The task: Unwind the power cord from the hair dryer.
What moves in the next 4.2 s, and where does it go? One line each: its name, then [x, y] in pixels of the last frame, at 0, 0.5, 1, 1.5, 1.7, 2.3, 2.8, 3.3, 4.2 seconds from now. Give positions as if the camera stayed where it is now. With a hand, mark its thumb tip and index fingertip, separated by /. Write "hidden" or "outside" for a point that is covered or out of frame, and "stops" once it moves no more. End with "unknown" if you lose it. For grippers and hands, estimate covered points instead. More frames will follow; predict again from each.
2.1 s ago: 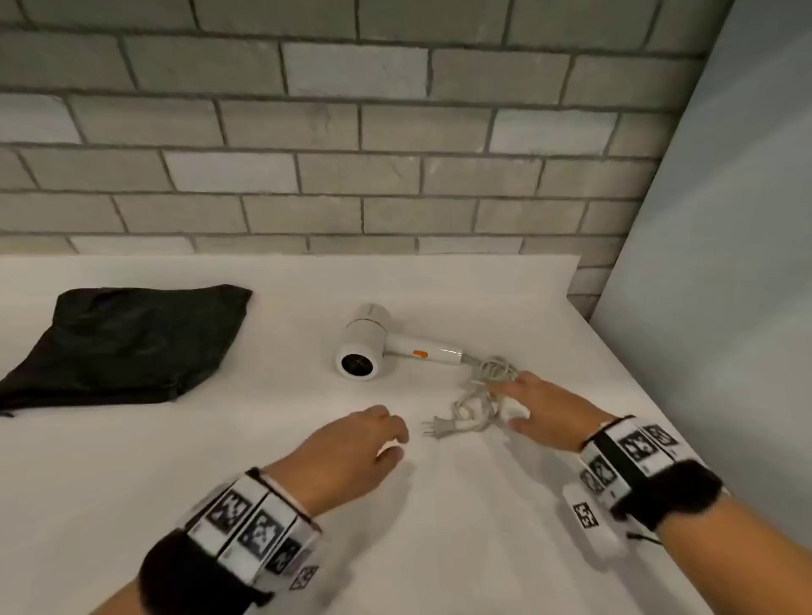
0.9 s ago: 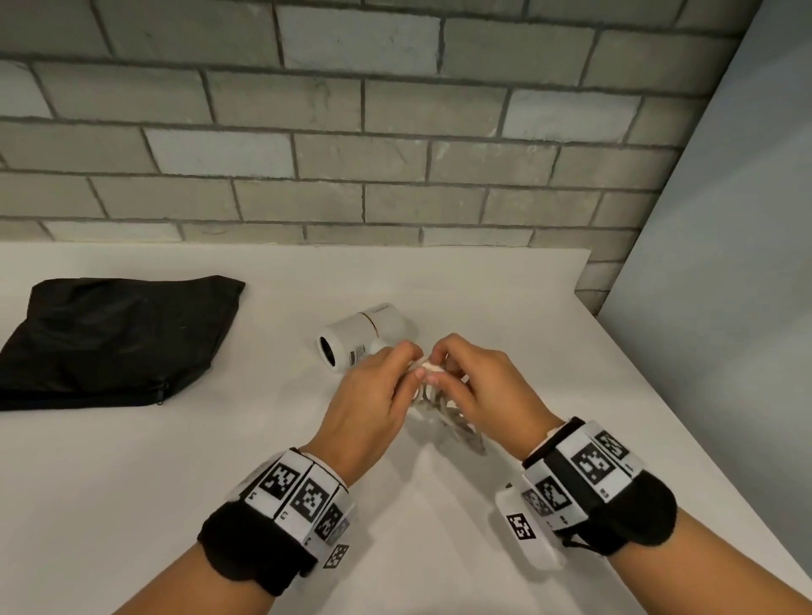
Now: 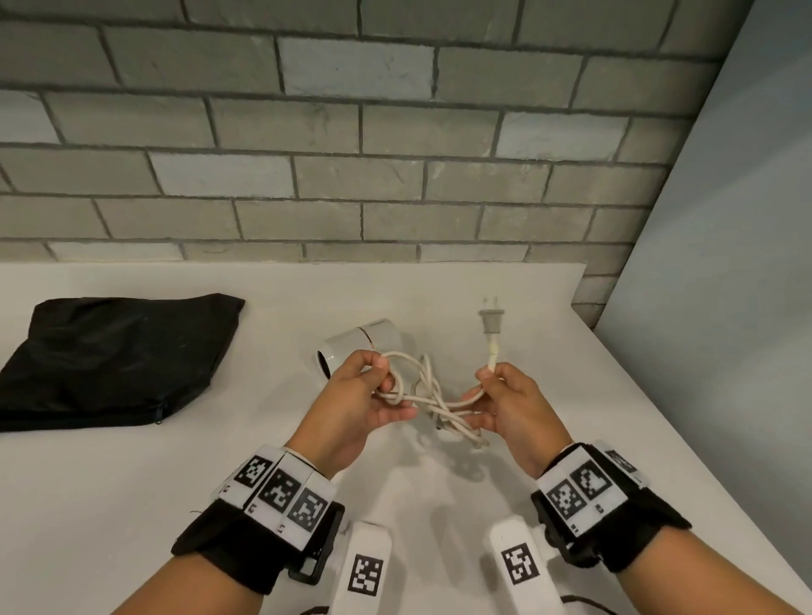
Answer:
white power cord with plug: [435, 397] [442, 371] [457, 385] [454, 411] [452, 423] [452, 424] [441, 442] [443, 453] [437, 449]
left hand: [388, 359]/[390, 371] [447, 357]/[445, 324] [450, 381]/[446, 387] [428, 412]/[438, 380] [437, 432]/[454, 385] [478, 361]/[496, 360] [458, 394]/[473, 380] [454, 405]/[460, 403] [439, 371]/[431, 405]
right hand: [480, 368]/[472, 377] [439, 395]/[447, 391] [471, 359]/[452, 374] [551, 314]/[527, 322] [523, 326]/[515, 326] [492, 379]/[480, 406] [472, 398]/[465, 410] [471, 419]/[464, 422] [478, 395]/[472, 403]

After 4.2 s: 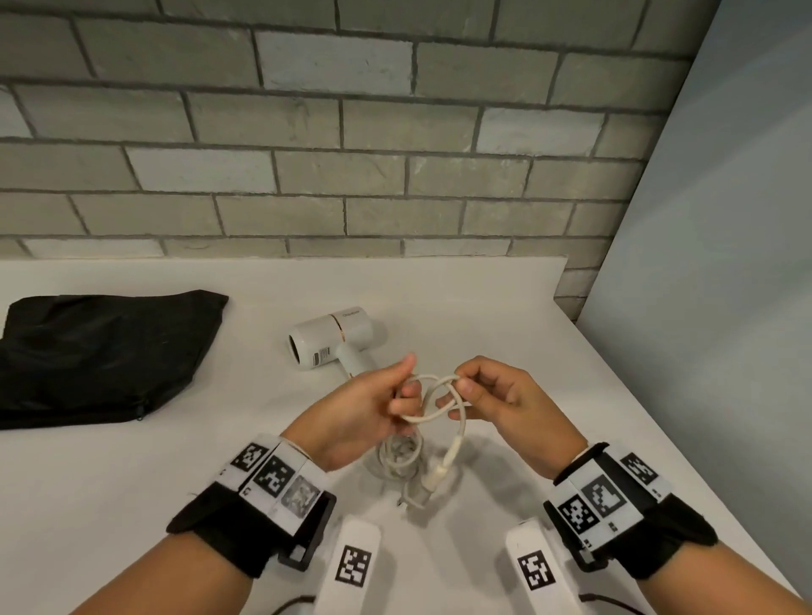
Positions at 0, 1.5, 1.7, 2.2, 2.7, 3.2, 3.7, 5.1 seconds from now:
white power cord with plug: [415, 437] [415, 424] [419, 423] [423, 432] [407, 408] [413, 414] [403, 389] [396, 430]
left hand: [416, 361]/[408, 394] [386, 354]/[405, 354] [437, 439]/[433, 392] [411, 401]/[408, 394] [376, 351]/[380, 370] [387, 348]/[391, 370] [347, 338]/[356, 363] [376, 383]/[387, 382]
right hand: [456, 384]/[449, 392] [435, 350]/[421, 339] [396, 357]/[379, 338] [400, 406]/[402, 393] [436, 352]/[434, 357] [417, 367]/[405, 345] [515, 326]/[499, 340] [415, 442]/[424, 452]

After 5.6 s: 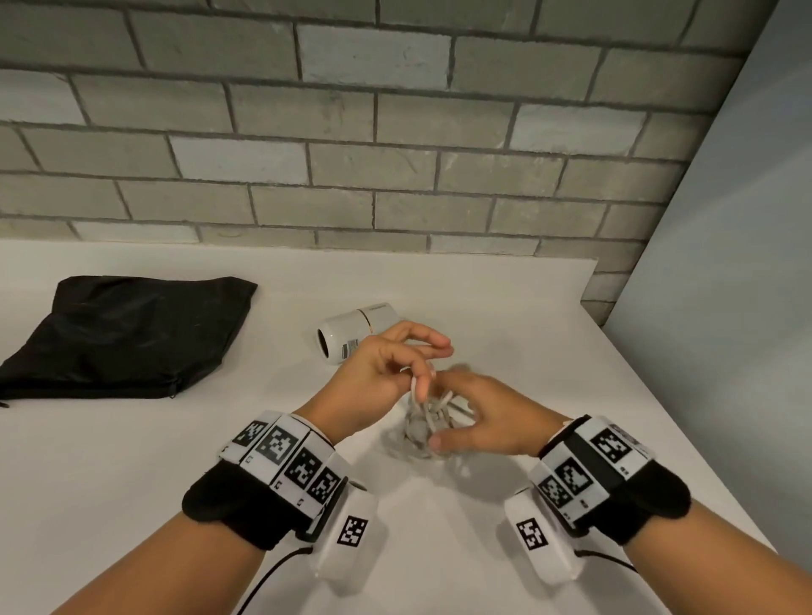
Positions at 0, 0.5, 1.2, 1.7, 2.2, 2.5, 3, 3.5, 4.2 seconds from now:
white power cord with plug: [428, 420] [435, 404] [378, 376] [393, 377] [393, 403] [405, 371] [417, 344] [410, 374] [441, 332]
left hand: [428, 379]/[433, 402] [428, 386]/[441, 387] [373, 355]/[385, 350] [381, 363]/[390, 359] [401, 386]/[400, 370] [349, 335]/[359, 330] [282, 287]/[299, 304] [396, 295]/[401, 333] [281, 280]/[281, 288]
right hand: [426, 439]/[412, 384] [432, 407]/[447, 375] [504, 367]/[504, 371] [505, 387]/[467, 357] [403, 386]/[404, 382] [426, 348]/[420, 347] [455, 331]/[451, 342] [420, 344]/[427, 353] [487, 313]/[486, 328]

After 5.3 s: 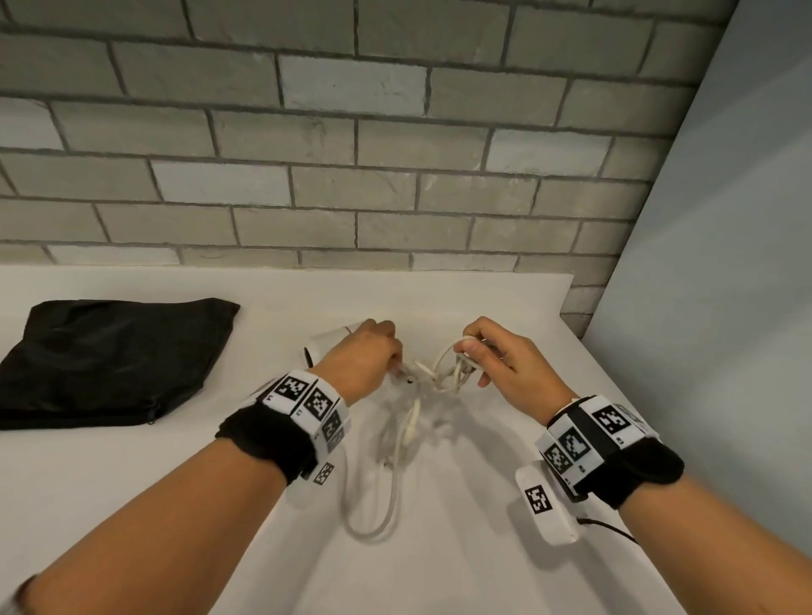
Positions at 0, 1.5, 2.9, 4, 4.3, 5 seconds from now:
white power cord with plug: [431, 378] [415, 379] [423, 357] [427, 365] [419, 363] [432, 375]
white hair dryer: [330, 345] [310, 344] hidden [352, 354] [354, 345] [356, 347]
left hand: [391, 353]/[395, 360] [374, 322]/[382, 328] [342, 304]/[345, 320] [246, 287]/[267, 297] [306, 356]/[311, 345] [304, 289]/[318, 296]
right hand: [463, 340]/[464, 351] [431, 429]/[408, 371] [461, 325]/[464, 335] [472, 348]/[464, 363] [459, 339]/[451, 353] [463, 361]/[457, 371]

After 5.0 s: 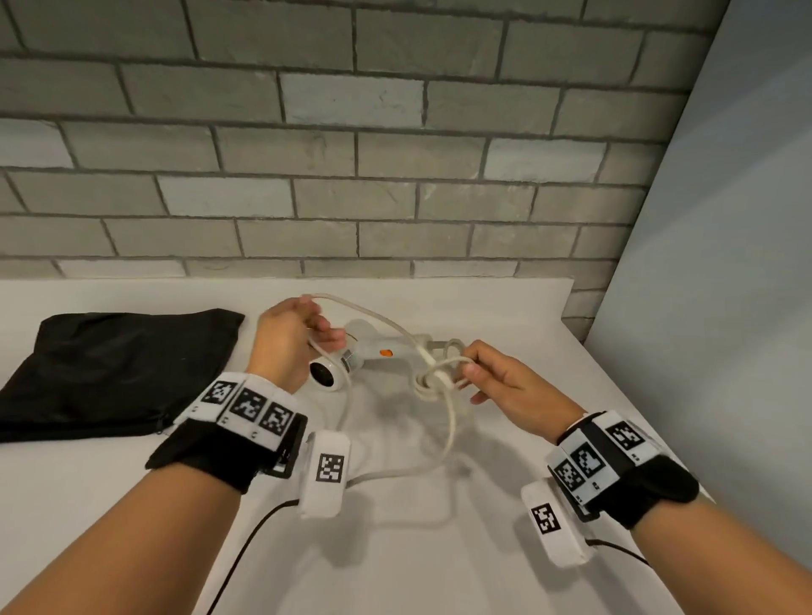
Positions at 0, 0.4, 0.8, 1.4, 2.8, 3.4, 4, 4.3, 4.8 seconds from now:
white power cord with plug: [434, 380] [437, 401] [466, 397] [446, 395] [438, 378] [438, 392] [433, 413] [426, 425] [397, 434]
white hair dryer: [359, 354] [380, 365] [399, 362] [346, 359] [329, 343] stops
left hand: [308, 298]/[321, 305] [344, 268]/[353, 286] [383, 335]/[378, 363] [454, 400]/[448, 395] [393, 375]/[383, 384] [400, 382]/[398, 364] [414, 356]/[424, 342] [389, 373]/[400, 370] [411, 347]/[410, 359]
right hand: [465, 366]/[459, 376] [438, 409]/[461, 400] [473, 357]/[485, 368] [446, 352]/[444, 348] [455, 348]/[438, 337] [464, 353]/[461, 353] [424, 380]/[422, 351] [519, 294]/[508, 310] [405, 391]/[404, 362]

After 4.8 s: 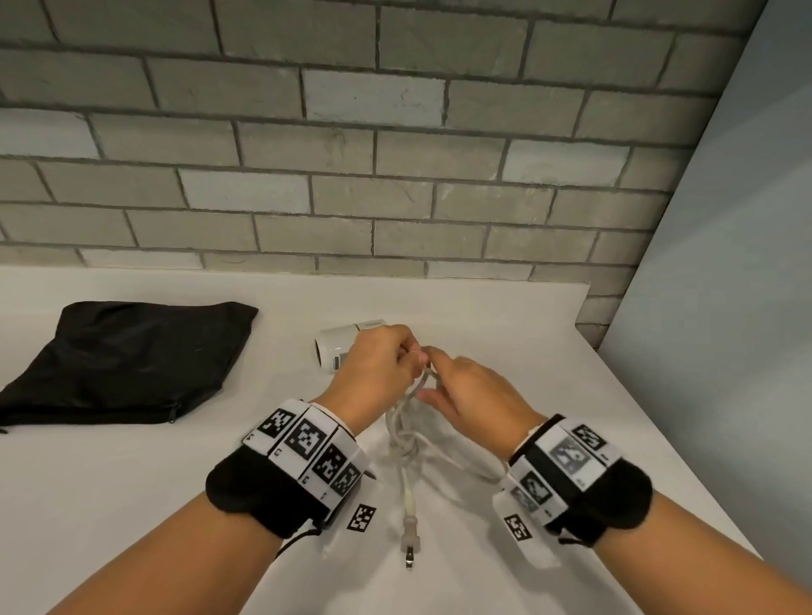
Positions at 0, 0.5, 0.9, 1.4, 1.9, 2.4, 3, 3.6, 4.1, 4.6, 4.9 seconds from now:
white power cord with plug: [407, 434] [396, 414] [396, 413] [412, 387] [433, 362] [434, 379] [426, 382] [452, 411] [443, 408] [457, 416] [438, 407]
left hand: [424, 347]/[423, 359] [363, 344]/[365, 365] [391, 335]/[394, 356] [411, 313]/[430, 325] [349, 322]/[359, 334] [429, 359]/[436, 374] [328, 344]/[330, 341] [273, 274]/[293, 270] [318, 378]/[304, 368] [422, 329]/[427, 345] [367, 298]/[382, 315]
right hand: [417, 391]/[417, 362] [604, 287]/[588, 295] [501, 348]/[522, 308] [408, 376]/[408, 380] [440, 360]/[446, 364] [429, 375]/[446, 379] [456, 365]/[471, 371] [478, 382]/[492, 385] [471, 380]/[488, 377] [481, 387]/[489, 385] [467, 389]/[466, 390]

